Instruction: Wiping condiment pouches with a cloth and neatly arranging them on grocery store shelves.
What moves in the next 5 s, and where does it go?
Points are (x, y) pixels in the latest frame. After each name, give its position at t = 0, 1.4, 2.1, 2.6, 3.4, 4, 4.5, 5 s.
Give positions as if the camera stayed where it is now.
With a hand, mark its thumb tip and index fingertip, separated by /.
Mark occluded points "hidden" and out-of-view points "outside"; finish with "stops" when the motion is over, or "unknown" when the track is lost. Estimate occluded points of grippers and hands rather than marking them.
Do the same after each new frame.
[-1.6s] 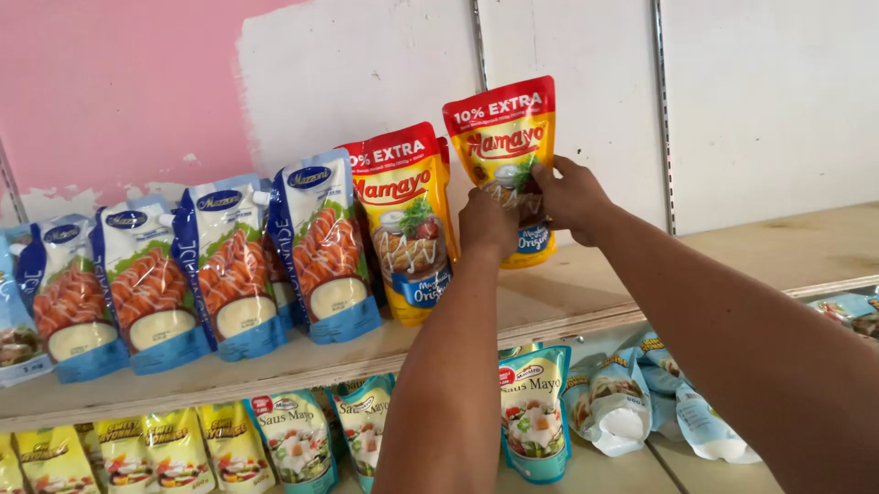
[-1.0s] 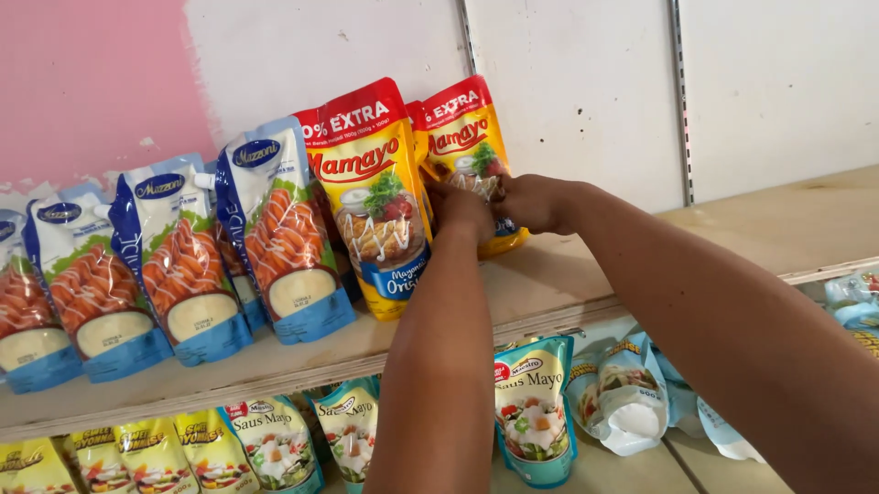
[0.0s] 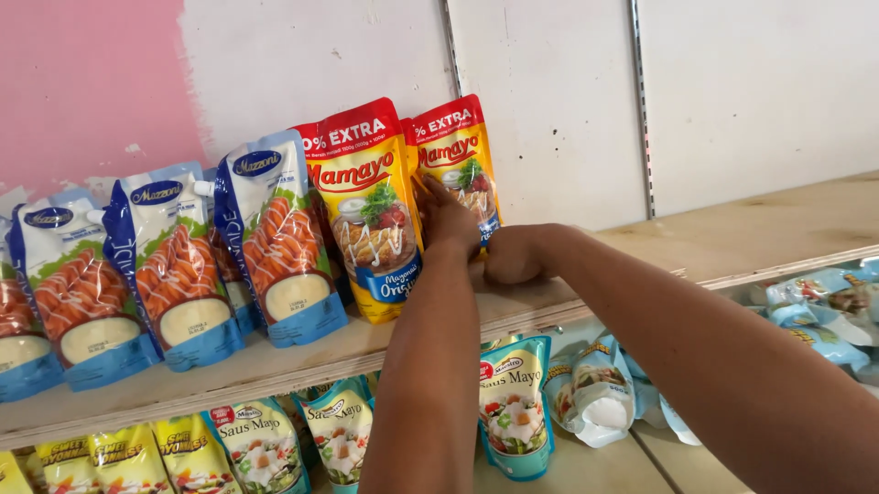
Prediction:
left hand: (467, 214)/(422, 175) outside outside outside outside outside outside outside
right hand: (496, 278)/(493, 276) outside outside outside outside outside outside outside

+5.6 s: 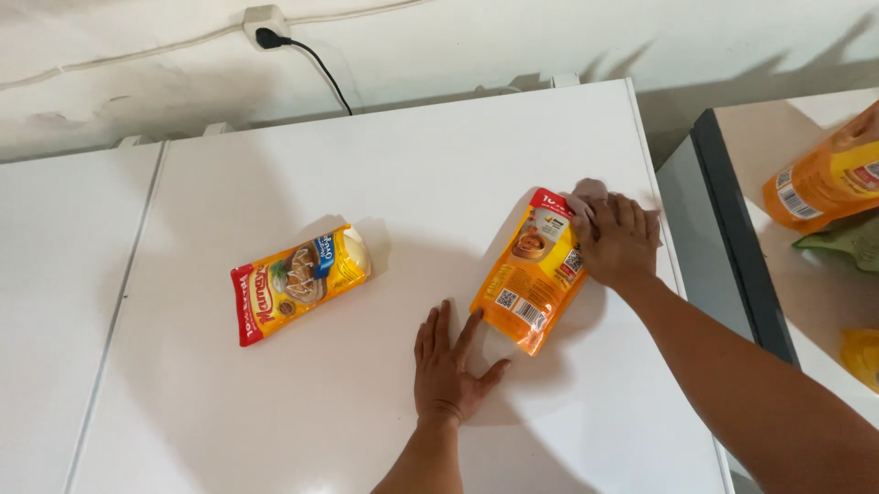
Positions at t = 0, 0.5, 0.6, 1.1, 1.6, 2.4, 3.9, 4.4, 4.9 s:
yellow Mamayo mayonnaise pouch: (537, 272) (540, 287) (537, 296) (512, 267) (513, 257) (509, 264) (532, 264) (651, 233) hidden
mauve wiping cloth: (599, 206) (625, 291) (621, 303) (567, 193) (508, 265) (497, 275) (578, 370) stops
left hand: (507, 365)/(478, 306) (511, 367)/(461, 305) (508, 368)/(466, 315) (495, 357)/(474, 321) (491, 360)/(468, 318) (487, 364)/(472, 331) (535, 271)/(526, 262) (639, 241)/(597, 214) outside
right hand: (571, 223)/(580, 201) (604, 252)/(598, 247) (599, 267)/(581, 260) (560, 196)/(561, 175) (509, 285)/(489, 256) (490, 308)/(477, 273) (559, 259)/(548, 266) (652, 231)/(651, 234) outside

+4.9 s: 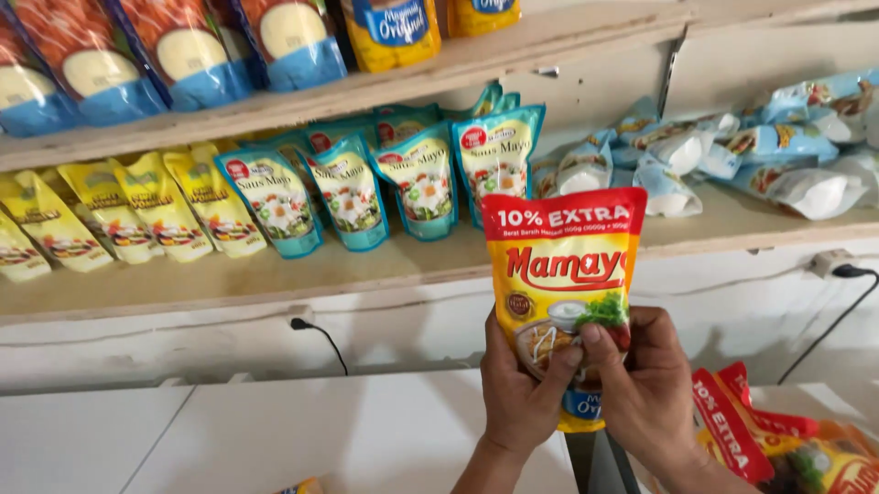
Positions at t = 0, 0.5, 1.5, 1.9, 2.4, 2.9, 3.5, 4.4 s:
yellow Mamayo mayonnaise pouch: (566, 309) outside outside outside outside outside hidden hidden
left hand: (578, 346)/(530, 300) outside outside outside (498, 24)/outside (449, 54)/(447, 15) (446, 403)/(442, 375) (341, 482)/(318, 467)
right hand: (594, 331)/(607, 324) outside outside outside outside/(508, 4) (471, 79)/(467, 46) (454, 418)/(450, 387) outside

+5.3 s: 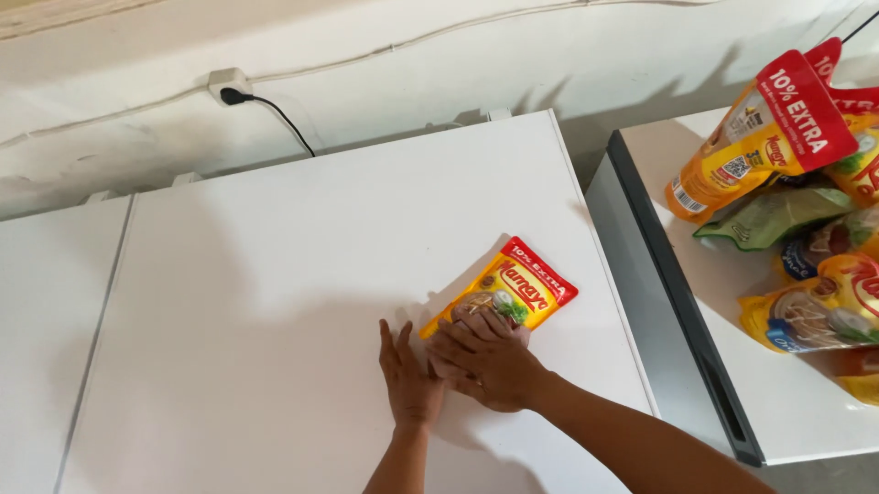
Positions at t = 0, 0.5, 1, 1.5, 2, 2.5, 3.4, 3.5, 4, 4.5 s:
yellow Mamayo mayonnaise pouch: (497, 302) (496, 310) (499, 307) (493, 306) (501, 319) (510, 321) (516, 327) (511, 335) (449, 310) (522, 319)
mauve wiping cloth: (474, 343) (489, 320) (501, 326) (562, 296) (590, 305) (520, 325) (531, 367) (548, 359) (554, 411) (539, 410)
left hand: (438, 355)/(421, 326) (449, 351)/(423, 317) (451, 348)/(426, 318) (469, 362)/(430, 317) (468, 331)/(454, 307) (457, 322)/(465, 333) (457, 324)/(462, 332) (456, 328)/(457, 332) (399, 273)/(399, 269) (468, 292)/(469, 294)
right hand: (449, 381)/(432, 350) (463, 340)/(456, 311) (468, 337)/(463, 310) (540, 286)/(570, 265) (571, 247)/(568, 239) (487, 331)/(478, 293) (482, 358)/(477, 323) (500, 342)/(499, 306) (497, 347)/(510, 328) (532, 282)/(508, 288)

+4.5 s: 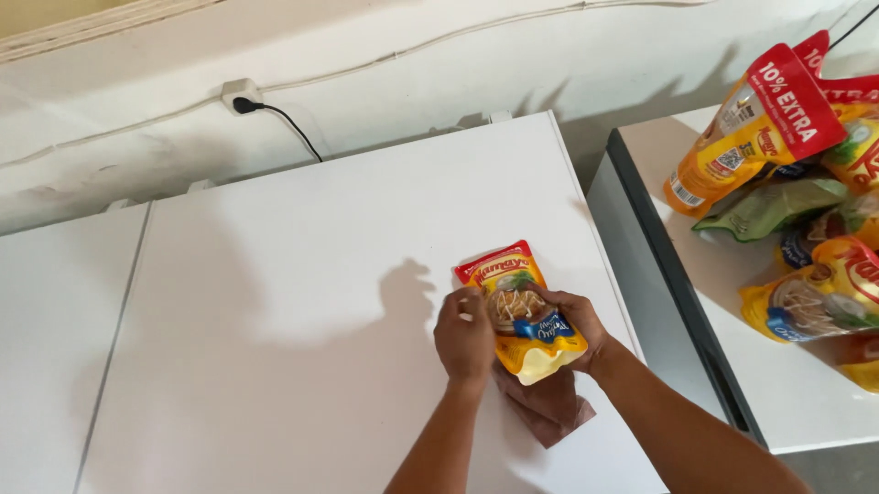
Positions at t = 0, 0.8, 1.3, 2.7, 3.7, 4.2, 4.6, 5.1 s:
yellow Mamayo mayonnaise pouch: (519, 310) (637, 173) outside hidden hidden hidden hidden hidden
yellow Mamayo mayonnaise pouch: (746, 134) (746, 134) (746, 134) (746, 134) (746, 134) (775, 99) (690, 137) (442, 243)
yellow Mamayo mayonnaise pouch: (812, 52) (812, 52) hidden hidden hidden (845, 60) (725, 179) (500, 221)
left hand: (475, 291)/(476, 293) (635, 123)/(604, 116) unknown
right hand: (537, 280)/(514, 287) (673, 154)/(635, 156) unknown

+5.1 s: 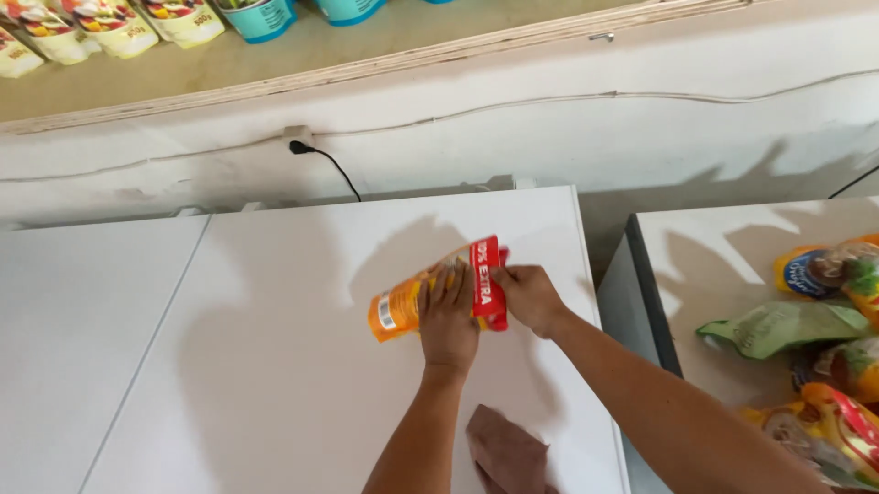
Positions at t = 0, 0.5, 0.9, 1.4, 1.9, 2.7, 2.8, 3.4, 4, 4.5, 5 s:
mauve wiping cloth: (508, 453) (508, 453) outside (473, 366) (542, 352) (525, 333) (507, 355) (514, 355) (497, 377) (499, 375) (521, 367)
yellow Mamayo mayonnaise pouch: (437, 295) (437, 384) (434, 371) (456, 354) (513, 369) (534, 341) (540, 340) (545, 342) (540, 339) (543, 342) (538, 348)
yellow Mamayo mayonnaise pouch: (488, 285) (466, 306) (438, 294) stops
left hand: (466, 303)/(466, 265) (489, 428)/(485, 381) (441, 381)/(420, 334) (426, 366)/(401, 344) (479, 411)/(455, 357) (489, 420)/(479, 376) (492, 416)/(482, 374) (492, 415)/(487, 375) (486, 416)/(478, 377) (488, 419)/(479, 386) (488, 422)/(482, 384)
right hand: (494, 269)/(492, 288) (496, 328)/(508, 312) (480, 453)/(483, 433) (487, 379)/(474, 354) (538, 354)/(545, 323) (527, 339)/(512, 314) (499, 365)/(490, 345) (506, 365)/(501, 348) (503, 382)/(488, 352) (498, 388)/(480, 364) (511, 374)/(496, 355)

